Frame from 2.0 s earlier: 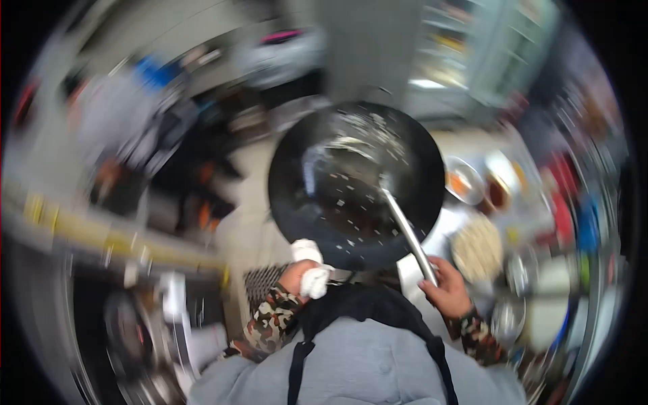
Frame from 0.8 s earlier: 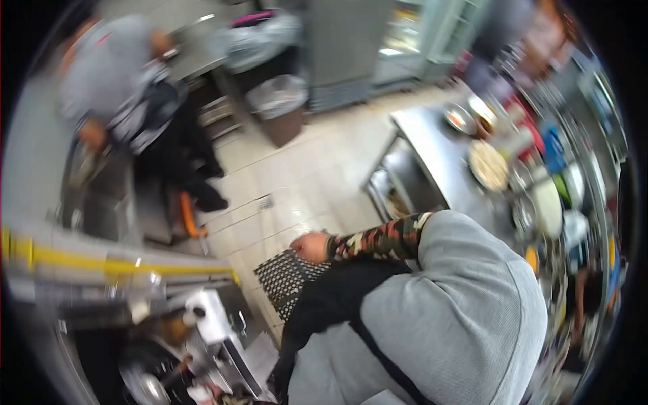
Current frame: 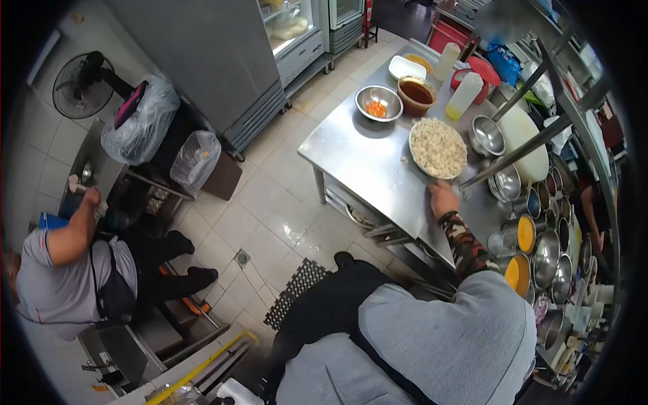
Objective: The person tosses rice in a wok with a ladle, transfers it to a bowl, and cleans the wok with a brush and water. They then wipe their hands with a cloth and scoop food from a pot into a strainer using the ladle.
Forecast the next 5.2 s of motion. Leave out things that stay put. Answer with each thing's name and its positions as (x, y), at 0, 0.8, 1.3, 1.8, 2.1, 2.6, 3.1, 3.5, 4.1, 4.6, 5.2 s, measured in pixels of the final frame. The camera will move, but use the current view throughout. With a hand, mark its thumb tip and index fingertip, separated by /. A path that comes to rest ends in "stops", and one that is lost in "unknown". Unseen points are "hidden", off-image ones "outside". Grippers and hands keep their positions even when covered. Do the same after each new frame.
left hand: (216, 378)/(218, 374) outside outside outside outside outside outside outside outside outside outside
right hand: (433, 189)/(428, 184) (309, 260)/(300, 257) outside outside outside outside outside outside outside outside outside

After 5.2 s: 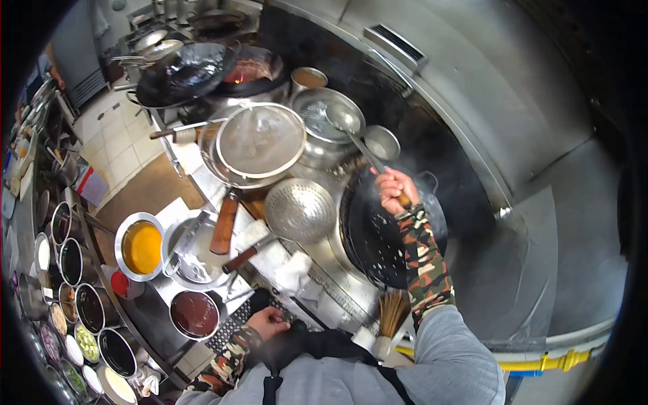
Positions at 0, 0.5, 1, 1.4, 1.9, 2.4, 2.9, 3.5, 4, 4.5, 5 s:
long steel ladle with wooden grip: (364, 150) (419, 245) (396, 147) (352, 148) (418, 244) (388, 253) (385, 244) (381, 248) (386, 251) (373, 242) (333, 239)
bamboo wok brush: (390, 321) (390, 321) (390, 321) (390, 321) (390, 321) (391, 320) (405, 258) (426, 224) (441, 220) (427, 255) (402, 244)
left hand: (288, 325)/(280, 314) (332, 332)/(336, 335) (271, 330)/(266, 323) (267, 322)/(260, 309) (385, 332)/(395, 285) (374, 254)/(372, 232) (375, 237)/(371, 246) (362, 255)/(357, 263) (366, 264)/(368, 262) (343, 271)/(341, 264) (277, 247)/(279, 240)
right hand: (389, 166)/(378, 168) (440, 282)/(435, 271) (401, 182)/(400, 175) (370, 161)/(367, 166) (423, 268)/(424, 272) (377, 342)/(395, 338) (424, 268)/(425, 258) (429, 243)/(433, 242) (442, 238)/(446, 235) (442, 263)/(445, 263) (420, 260)/(422, 254)

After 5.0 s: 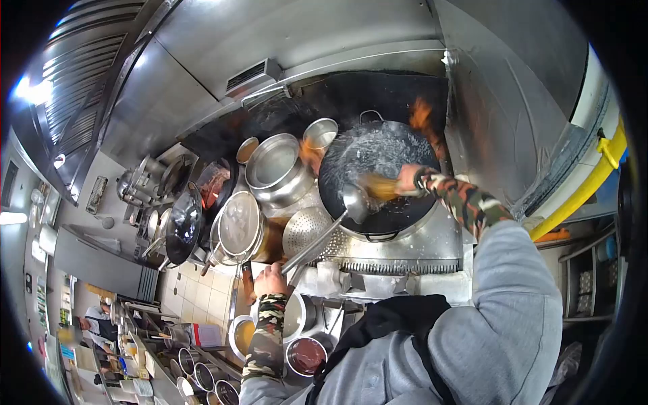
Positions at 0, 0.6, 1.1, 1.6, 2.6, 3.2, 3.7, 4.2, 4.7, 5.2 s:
black wok with loop handles: (379, 178) (379, 178) (379, 178) (379, 178) (379, 178) (376, 175) (374, 177) (369, 193) (356, 199) (362, 192)
long steel ladle with wooden grip: (322, 237) (337, 220) (336, 222) (303, 225) (297, 246) stops
white cloth: (326, 277) (326, 277) (326, 277) (326, 277) (327, 277) (382, 249) (381, 245) (344, 263) (322, 268) (314, 254)
bamboo wok brush: (386, 186) (394, 185) (382, 179) (409, 155) (372, 141) (376, 153) (332, 170) (428, 147) (428, 153) (434, 168)
left hand: (282, 275)/(278, 270) (311, 262)/(300, 261) (304, 258)/(296, 255) (291, 280)/(284, 280) (333, 278)/(319, 273) (376, 240)/(387, 239) (375, 228)/(386, 230) (348, 256)/(349, 256) (328, 262)/(324, 265) (322, 254)/(316, 244)
right hand: (401, 186)/(403, 178) (405, 188)/(406, 178) (399, 184)/(406, 176) (420, 173)/(418, 160) (374, 162)/(376, 153) (390, 160)/(393, 158) (351, 185)/(352, 173) (445, 164)/(448, 149) (440, 165)/(447, 156) (443, 181)/(451, 174)

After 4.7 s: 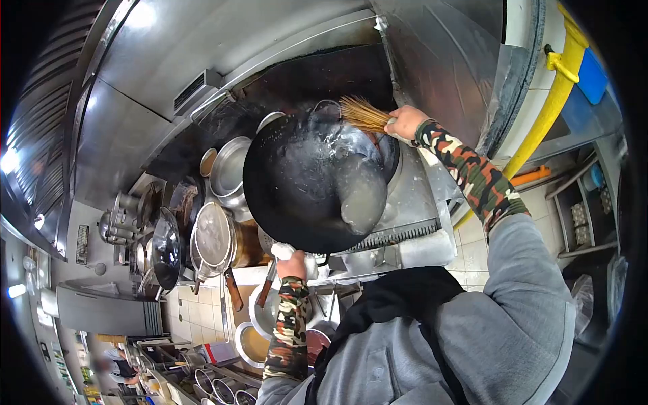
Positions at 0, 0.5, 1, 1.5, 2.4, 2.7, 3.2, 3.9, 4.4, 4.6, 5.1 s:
black wok with loop handles: (315, 182) (317, 175) (333, 160) (331, 172) (333, 163) stops
long steel ladle with wooden grip: (273, 262) (273, 262) (273, 262) (273, 262) (273, 262) (273, 262) (273, 262) (273, 262) (227, 173) (232, 175) (226, 169)
white cloth: (294, 257) (279, 246) (290, 245) (318, 237) (321, 233) (280, 293) (296, 300) (283, 309) (290, 294) (289, 296) (283, 297)
bamboo wok brush: (375, 119) (385, 134) (342, 160) (323, 45) (316, 200) (413, 149) (419, 209) stops
left hand: (299, 250)/(297, 254) (287, 243)/(281, 236) (302, 246)/(286, 238) (321, 233)/(325, 230) (322, 224)/(329, 229) (285, 287)/(289, 286) (301, 296)/(302, 294) (287, 306)/(291, 300) (290, 292)/(291, 283) (290, 294)/(289, 285) (284, 291)/(284, 286)
right hand: (386, 128)/(393, 117) (394, 143)/(402, 134) (345, 192)/(349, 179) (331, 66)/(337, 45) (338, 196)/(332, 185) (414, 188)/(419, 160) (369, 252)/(368, 251) (292, 272)/(296, 260) (260, 180)/(264, 178) (246, 176)/(249, 175) (240, 154)/(240, 165)

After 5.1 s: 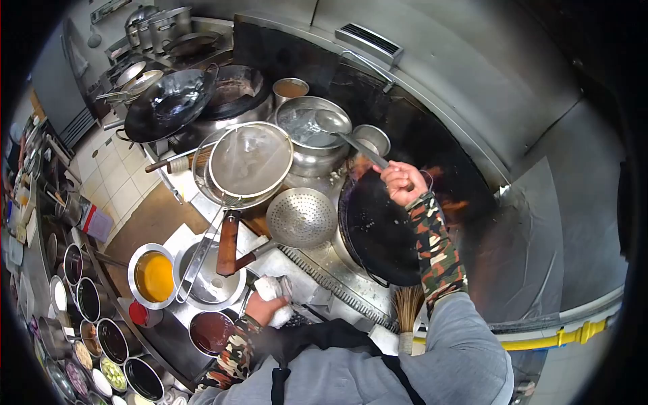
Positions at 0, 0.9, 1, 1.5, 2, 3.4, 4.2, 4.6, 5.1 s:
long steel ladle with wooden grip: (360, 147) (337, 139) (332, 152) (405, 151) (481, 208) (428, 182) (352, 161) (358, 219) (354, 252)
white cloth: (274, 299) (267, 300) (262, 302) (277, 302) (299, 315) (277, 320) (261, 273) (271, 281) (294, 283)
left hand: (286, 298)/(281, 288) (280, 303)/(273, 288) (277, 304)/(269, 289) (290, 306)/(283, 289) (312, 318)/(307, 303) (280, 319)/(284, 308) (271, 282)/(257, 269) (281, 270)/(290, 275) (303, 287)/(298, 281)
right hand: (392, 160)/(379, 164) (349, 152)/(353, 155) (344, 151)/(345, 155) (430, 163)/(415, 165) (507, 220)/(489, 217) (439, 237)/(432, 229) (379, 178)/(366, 180) (385, 252)/(376, 252) (375, 319)/(380, 297)

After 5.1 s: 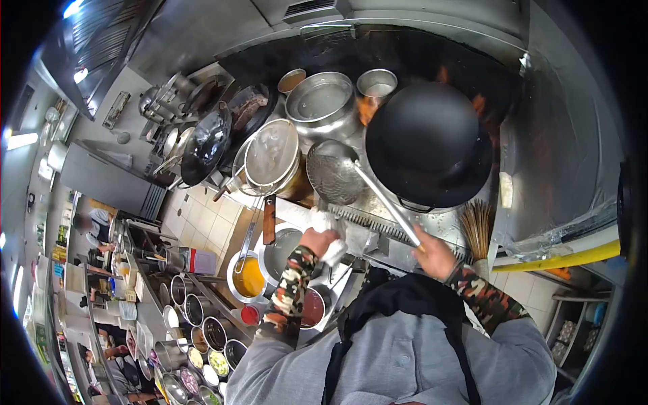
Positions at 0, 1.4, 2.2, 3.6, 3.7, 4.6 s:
long steel ladle with wooden grip: (374, 188) (332, 203) stops
white cloth: (327, 234) (295, 259) (300, 373) (320, 394) (325, 392) outside
left hand: (334, 235)/(333, 232) (290, 257)/(299, 257) (293, 367)/(308, 355) (321, 388)/(316, 379) (326, 388)/(324, 380) outside
right hand: (415, 250)/(415, 225) (367, 275)/(371, 268) (415, 307)/(420, 283) (328, 388)/(305, 386) (338, 390)/(318, 392) outside

